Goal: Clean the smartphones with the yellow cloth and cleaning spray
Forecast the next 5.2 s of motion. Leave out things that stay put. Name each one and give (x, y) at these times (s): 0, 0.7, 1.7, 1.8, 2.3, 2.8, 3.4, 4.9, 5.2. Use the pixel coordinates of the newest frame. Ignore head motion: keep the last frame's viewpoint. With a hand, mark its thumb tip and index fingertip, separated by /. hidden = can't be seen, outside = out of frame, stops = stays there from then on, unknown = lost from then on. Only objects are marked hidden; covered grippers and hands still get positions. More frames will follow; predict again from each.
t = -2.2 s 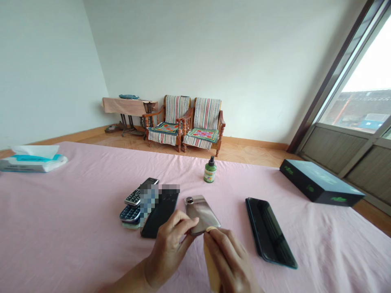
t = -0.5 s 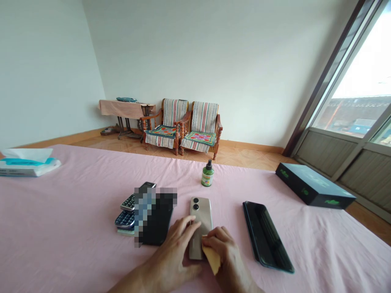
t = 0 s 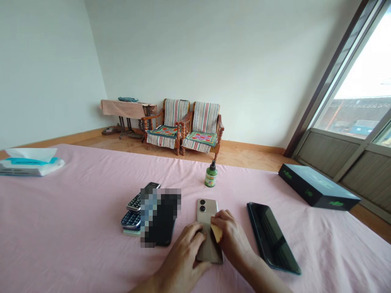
yellow cloth: (216, 232) (211, 216) (202, 211) (202, 211) (207, 204) (205, 203) (205, 208) (210, 208) (210, 212)
left hand: (204, 264)/(212, 240) (207, 267)/(215, 246) (208, 269)/(216, 247) stops
right hand: (218, 228)/(210, 232) (214, 214)/(206, 215) (207, 210)/(200, 214) (207, 210)/(199, 214) (211, 204)/(203, 204) (209, 204)/(200, 204) (206, 206)/(200, 209) (214, 209)/(208, 208) (213, 212)/(206, 211)

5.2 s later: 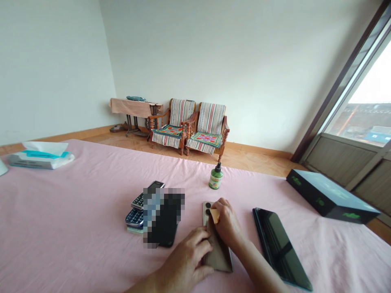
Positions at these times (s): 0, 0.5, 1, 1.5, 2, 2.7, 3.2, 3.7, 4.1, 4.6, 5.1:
yellow cloth: (214, 215) (211, 215) (217, 221) (208, 223) (209, 224) (217, 216) (212, 222) (219, 278) (238, 269) (220, 213) (234, 270)
left hand: (213, 276)/(221, 254) (212, 275)/(220, 253) (213, 274)/(221, 253) (212, 274)/(220, 258) (212, 277)/(219, 256) (209, 274)/(208, 240) (211, 278)/(211, 246) (206, 262)/(204, 246) (210, 271)/(210, 233) (209, 274)/(211, 245) (208, 272)/(210, 248)
right hand: (217, 216)/(211, 214) (215, 214)/(209, 216) (219, 221)/(212, 222) (210, 221)/(204, 224) (210, 221)/(207, 228) (219, 215)/(211, 216) (211, 220)/(202, 218) (211, 272)/(201, 271) (227, 263)/(220, 262) (218, 211)/(211, 209) (226, 268)/(219, 264)

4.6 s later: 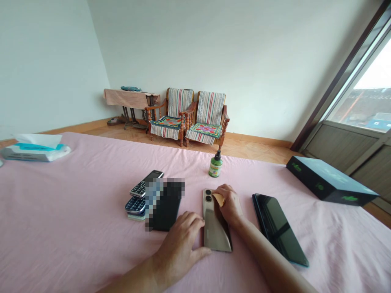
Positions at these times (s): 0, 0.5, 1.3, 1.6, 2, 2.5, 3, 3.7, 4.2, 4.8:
yellow cloth: (219, 199) (233, 250) (216, 206) (223, 235) (207, 195) (209, 222) (222, 256) (223, 198) (236, 226) (239, 226)
left hand: (209, 255)/(210, 229) (207, 253)/(209, 231) (206, 254)/(207, 239) (205, 250)/(205, 244) (207, 256)/(207, 244) (205, 249)/(202, 233) (204, 245)/(204, 226) (210, 254)/(212, 225) (209, 251)/(215, 226) (209, 249)/(217, 231)
right hand: (217, 197)/(210, 195) (224, 249)/(218, 246) (216, 205)/(207, 204) (217, 237)/(209, 239) (207, 193)/(200, 196) (207, 219)/(199, 221) (212, 256)/(206, 260) (226, 200)/(218, 199) (229, 226)/(221, 226) (231, 214)/(228, 215)

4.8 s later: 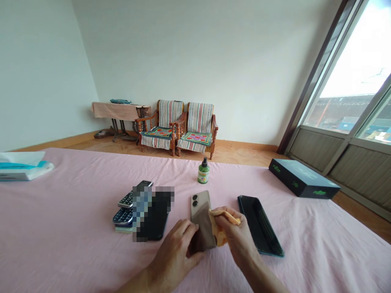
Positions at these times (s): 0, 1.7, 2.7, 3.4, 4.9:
gold smartphone: (202, 220) (259, 226) stops
yellow cloth: (221, 225) (296, 218) (280, 219) (280, 219) (226, 230)
black smartphone with spotted screen: (155, 215) (155, 215) (155, 215) (155, 215) (173, 211)
left hand: (196, 253)/(203, 235) (261, 235)/(248, 234) (256, 252)/(249, 224) (251, 257)/(248, 219) (182, 229)/(181, 210)
right hand: (214, 216)/(212, 217) (289, 207)/(288, 208) (274, 211)/(271, 209) (274, 212)/(269, 209) (217, 225)/(214, 230)

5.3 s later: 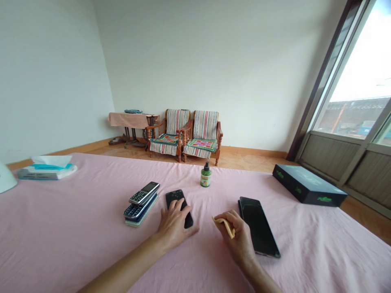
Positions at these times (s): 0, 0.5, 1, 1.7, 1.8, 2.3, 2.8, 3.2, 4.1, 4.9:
yellow cloth: (225, 226) (224, 227) (212, 202) (211, 206) (207, 207) (204, 213) (202, 207) (200, 208) (201, 225) (198, 211)
black smartphone with spotted screen: (179, 208) (205, 224) (205, 225) (204, 225) (204, 226) (203, 227) (203, 226) (204, 227) (202, 224) (203, 228)
left hand: (197, 229)/(193, 211) (205, 260)/(209, 226) (197, 256)/(202, 237) (195, 256)/(201, 237) (195, 256)/(201, 237) (195, 256)/(201, 237) (194, 256)/(201, 237) (193, 255)/(201, 237) (193, 254)/(198, 240) (196, 257)/(202, 239)
right hand: (217, 220)/(215, 224) (218, 221)/(215, 224) (213, 201)/(207, 201) (213, 207)/(206, 211) (211, 206)/(204, 210) (210, 209)/(201, 211) (208, 209)/(199, 210) (204, 208)/(196, 209) (202, 223)/(194, 224) (205, 212)/(196, 211)

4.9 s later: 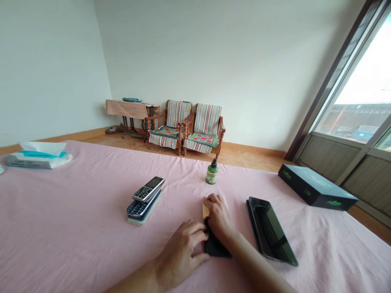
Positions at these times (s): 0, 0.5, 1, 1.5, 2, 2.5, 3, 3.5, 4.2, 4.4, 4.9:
yellow cloth: (206, 210) (217, 205) (222, 229) (226, 250) (213, 211) (221, 248) (212, 220) (227, 270) (216, 204) (211, 210) (216, 257)
black smartphone with spotted screen: (215, 230) (217, 227) (216, 226) (216, 225) (217, 228) (216, 223) (217, 230) (216, 224) (217, 227) (217, 228) (216, 219)
left hand: (208, 260)/(214, 241) (208, 260)/(214, 241) (207, 259)/(214, 241) (207, 259)/(214, 241) (207, 259)/(213, 242) (207, 259)/(211, 225) (207, 259)/(209, 225) (208, 258)/(211, 227) (208, 259)/(211, 227) (207, 260)/(210, 228) (205, 255)/(206, 222)
right hand: (213, 211)/(204, 210) (224, 205)/(215, 205) (231, 232)/(216, 226) (232, 249)/(218, 247) (216, 210)/(207, 209) (220, 243)/(206, 234) (215, 217)/(203, 213) (219, 265)/(208, 263) (219, 202)/(210, 202) (213, 208)/(204, 207) (209, 254)/(199, 250)

